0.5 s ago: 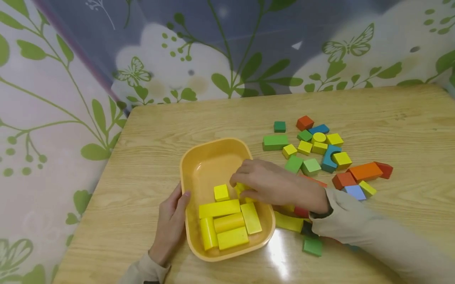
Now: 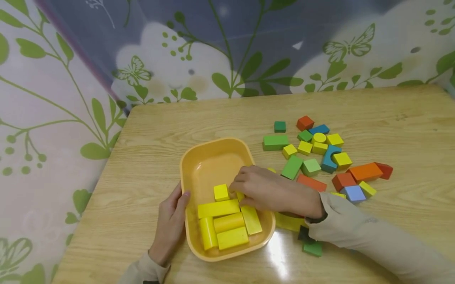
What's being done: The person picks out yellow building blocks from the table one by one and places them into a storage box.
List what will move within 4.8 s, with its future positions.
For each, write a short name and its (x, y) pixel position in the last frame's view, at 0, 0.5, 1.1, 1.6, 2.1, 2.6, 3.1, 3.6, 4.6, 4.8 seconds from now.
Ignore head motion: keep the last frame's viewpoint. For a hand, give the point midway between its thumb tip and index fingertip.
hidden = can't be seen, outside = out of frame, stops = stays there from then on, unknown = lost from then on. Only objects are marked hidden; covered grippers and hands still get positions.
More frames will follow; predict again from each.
small flat yellow block: (319, 148) (319, 148) (319, 148) (319, 148) (319, 148) (320, 147) (320, 146) (320, 144) (237, 182) (237, 182)
right hand: (235, 197) (218, 203) (216, 200) (225, 190) (232, 186) (290, 151) (304, 145) (312, 144) (234, 176) (235, 176)

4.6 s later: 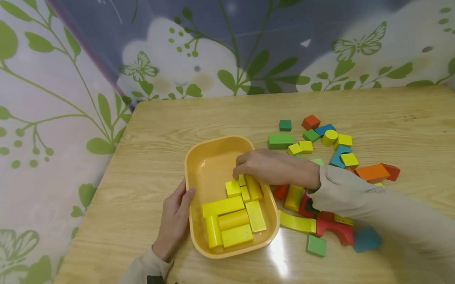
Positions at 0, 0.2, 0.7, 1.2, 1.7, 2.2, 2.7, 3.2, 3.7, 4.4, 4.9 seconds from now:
short yellow cylinder block: (330, 137) (330, 137) (330, 137) (332, 138) (271, 137) (214, 191) (219, 191) stops
square yellow block: (344, 141) (344, 141) (344, 141) (344, 141) (344, 141) (344, 141) (344, 141) (346, 136) (323, 128) (248, 146) (204, 183)
right hand: (239, 174) (239, 174) (272, 137) (322, 141) (265, 139) (213, 191) (230, 170) (330, 140) (310, 133) (243, 150) (202, 180)

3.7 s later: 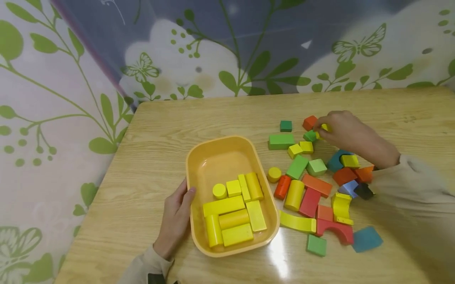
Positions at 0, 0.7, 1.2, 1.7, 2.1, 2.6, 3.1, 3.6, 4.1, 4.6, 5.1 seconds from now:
square yellow block: (323, 129) (249, 146) (205, 182) (206, 195) stops
long yellow cylinder block: (294, 195) (294, 195) (294, 195) (294, 195) (294, 195) (294, 195) (294, 196) (257, 158) (209, 180) stops
right hand: (311, 134) (244, 149) (203, 180) (205, 189) (227, 164) (309, 178) (294, 189) (260, 162) (215, 178) (219, 166) (287, 199)

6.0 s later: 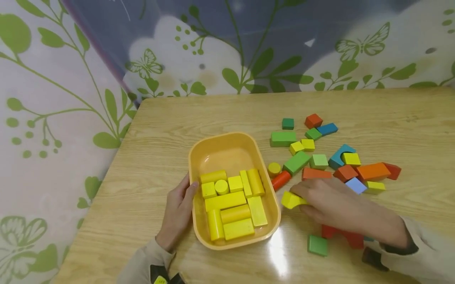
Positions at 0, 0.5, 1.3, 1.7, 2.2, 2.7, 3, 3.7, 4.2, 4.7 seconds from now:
long yellow arch block: (296, 200) (256, 157) (233, 163) (233, 164) (233, 164) (231, 163) (231, 163) (231, 163) (231, 163) (226, 161)
short yellow cylinder block: (274, 170) (274, 170) (274, 170) (274, 170) (274, 170) (274, 170) (273, 167) (228, 169) (232, 169) (232, 172)
right hand: (292, 199) (250, 156) (236, 162) (239, 165) (240, 162) (261, 144) (269, 166) (226, 169) (228, 168) (227, 161)

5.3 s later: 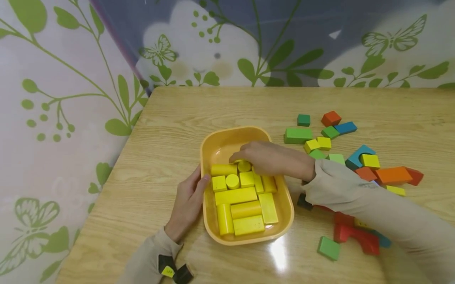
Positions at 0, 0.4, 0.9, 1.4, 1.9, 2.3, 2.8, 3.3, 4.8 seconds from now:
small square yellow block: (324, 143) (324, 143) (324, 143) (324, 143) (326, 143) (283, 135) (256, 160) hidden (258, 163)
right hand: (242, 162) (244, 159) (257, 142) (332, 140) (318, 147) (278, 136) (255, 157) (246, 158) (254, 142)

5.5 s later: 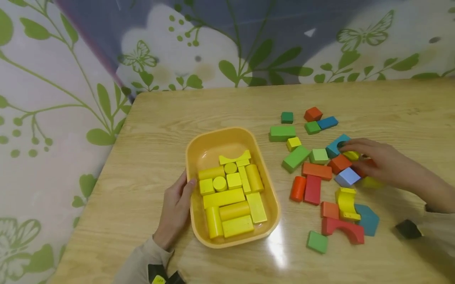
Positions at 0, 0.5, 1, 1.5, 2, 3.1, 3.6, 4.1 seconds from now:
yellow arch block: (347, 204) (347, 204) (345, 205) (290, 149) (227, 149) stops
right hand: (340, 159) (339, 158) (334, 193) (284, 150) (230, 149) (238, 151) stops

